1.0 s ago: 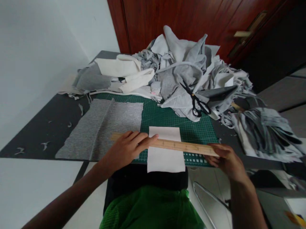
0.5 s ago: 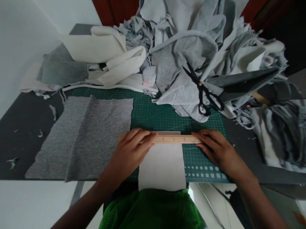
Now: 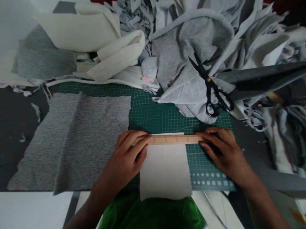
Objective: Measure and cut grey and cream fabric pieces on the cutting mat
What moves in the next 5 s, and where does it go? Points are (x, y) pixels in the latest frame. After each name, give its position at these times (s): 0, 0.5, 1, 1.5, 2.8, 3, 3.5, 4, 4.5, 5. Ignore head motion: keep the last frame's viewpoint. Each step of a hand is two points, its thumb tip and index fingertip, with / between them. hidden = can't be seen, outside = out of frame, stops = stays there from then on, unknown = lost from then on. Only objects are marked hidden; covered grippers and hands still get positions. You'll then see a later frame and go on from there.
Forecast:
wooden ruler: (171, 139) (170, 141) (171, 141) (171, 141) (169, 142) (170, 145) (166, 147) (166, 144) (162, 142) (147, 147)
pink tailor's chalk: (146, 79) (146, 79) (146, 79) (146, 79) (146, 79) (146, 79) (148, 86) (150, 96) (146, 136) (142, 139)
left hand: (146, 145)/(153, 138) (142, 147)/(148, 136) (139, 147)/(146, 148) (139, 148)/(147, 145) (148, 164)/(151, 147) (151, 165)/(151, 147) (152, 167)/(151, 147) (150, 166)/(151, 146) (149, 164)/(151, 146) (145, 165)/(150, 148)
right hand: (201, 143)/(196, 135) (202, 143)/(195, 135) (201, 143)/(195, 135) (203, 142)/(195, 134) (195, 144)/(190, 135) (172, 126)/(162, 120) (142, 81)/(139, 81) (146, 96)/(142, 98) (147, 136)/(142, 137) (143, 143)/(135, 142)

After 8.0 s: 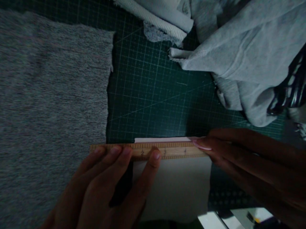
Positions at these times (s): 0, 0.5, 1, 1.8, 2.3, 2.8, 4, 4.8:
wooden ruler: (185, 150) (183, 149) (186, 147) (187, 158) hidden (196, 164) (197, 150) (196, 151)
pink tailor's chalk: (201, 145) (218, 142) (236, 139) (201, 108) stops
left hand: (127, 186)/(146, 164) (127, 190)/(141, 166) (129, 185)/(151, 158) (125, 172)/(128, 169) unknown

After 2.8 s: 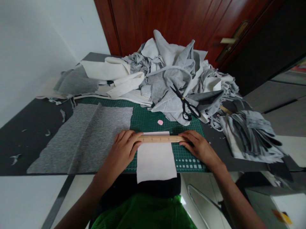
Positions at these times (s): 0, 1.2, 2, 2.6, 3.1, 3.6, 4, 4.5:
left hand: (139, 141)/(143, 135) (137, 141)/(147, 133) (139, 140)/(146, 135) (160, 136)/(161, 132) (156, 138)/(155, 133) (151, 137)/(152, 133) (152, 138)/(158, 133) (155, 138)/(163, 135)
right hand: (180, 143)/(178, 137) (182, 141)/(181, 135) (176, 144)/(167, 139) (175, 141)/(170, 136) (175, 140)/(173, 138) (175, 140)/(172, 137) (177, 142)/(170, 134) (189, 124)/(185, 120)

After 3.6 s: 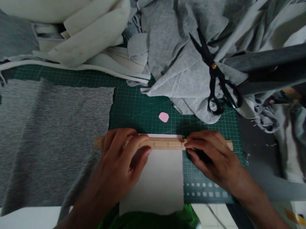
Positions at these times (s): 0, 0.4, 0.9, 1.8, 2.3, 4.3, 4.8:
wooden ruler: (164, 144) (164, 143) (168, 145) (153, 155) (152, 157) (164, 157) (166, 159)
black scissors: (215, 67) (215, 67) (215, 67) (217, 69) (265, 172) hidden hidden
cream fabric rectangle: (155, 176) (155, 176) (155, 176) (155, 176) (155, 176) (161, 183) (158, 183)
left hand: (145, 147)/(148, 141) (147, 149)/(159, 140) (153, 150)/(168, 145) (138, 171)/(156, 155) (150, 184)/(157, 164) (163, 150)/(165, 143) (172, 147)/(170, 149)
right hand: (189, 152)/(183, 147) (190, 154)/(179, 142) (223, 129)/(216, 120) (218, 96)/(221, 88) (281, 195)/(278, 172) unknown

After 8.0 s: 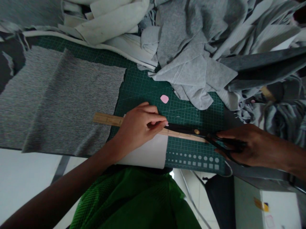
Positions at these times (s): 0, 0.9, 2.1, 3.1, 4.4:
wooden ruler: (161, 131) (160, 131) (156, 128) (153, 129) (153, 129)
black scissors: (200, 133) (200, 132) (199, 131) hidden (193, 130)
cream fabric rectangle: (148, 149) (148, 150) (142, 147) (140, 146) (140, 145)
left hand: (166, 122)/(165, 127) (166, 121)/(165, 126) (161, 116)/(164, 122) (163, 123)/(159, 125) (165, 125)/(159, 126)

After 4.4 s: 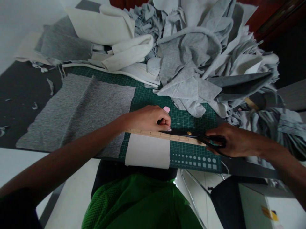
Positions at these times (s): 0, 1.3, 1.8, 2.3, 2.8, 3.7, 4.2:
black scissors: (192, 134) (190, 134) (191, 134) (193, 135) (192, 133) (184, 131) (184, 131)
right hand: (207, 147)/(211, 149) (214, 147)/(211, 148) (213, 145)/(209, 148) (208, 150)/(215, 150) (205, 149)/(211, 148) (196, 144)/(200, 141) (196, 144)/(202, 143)

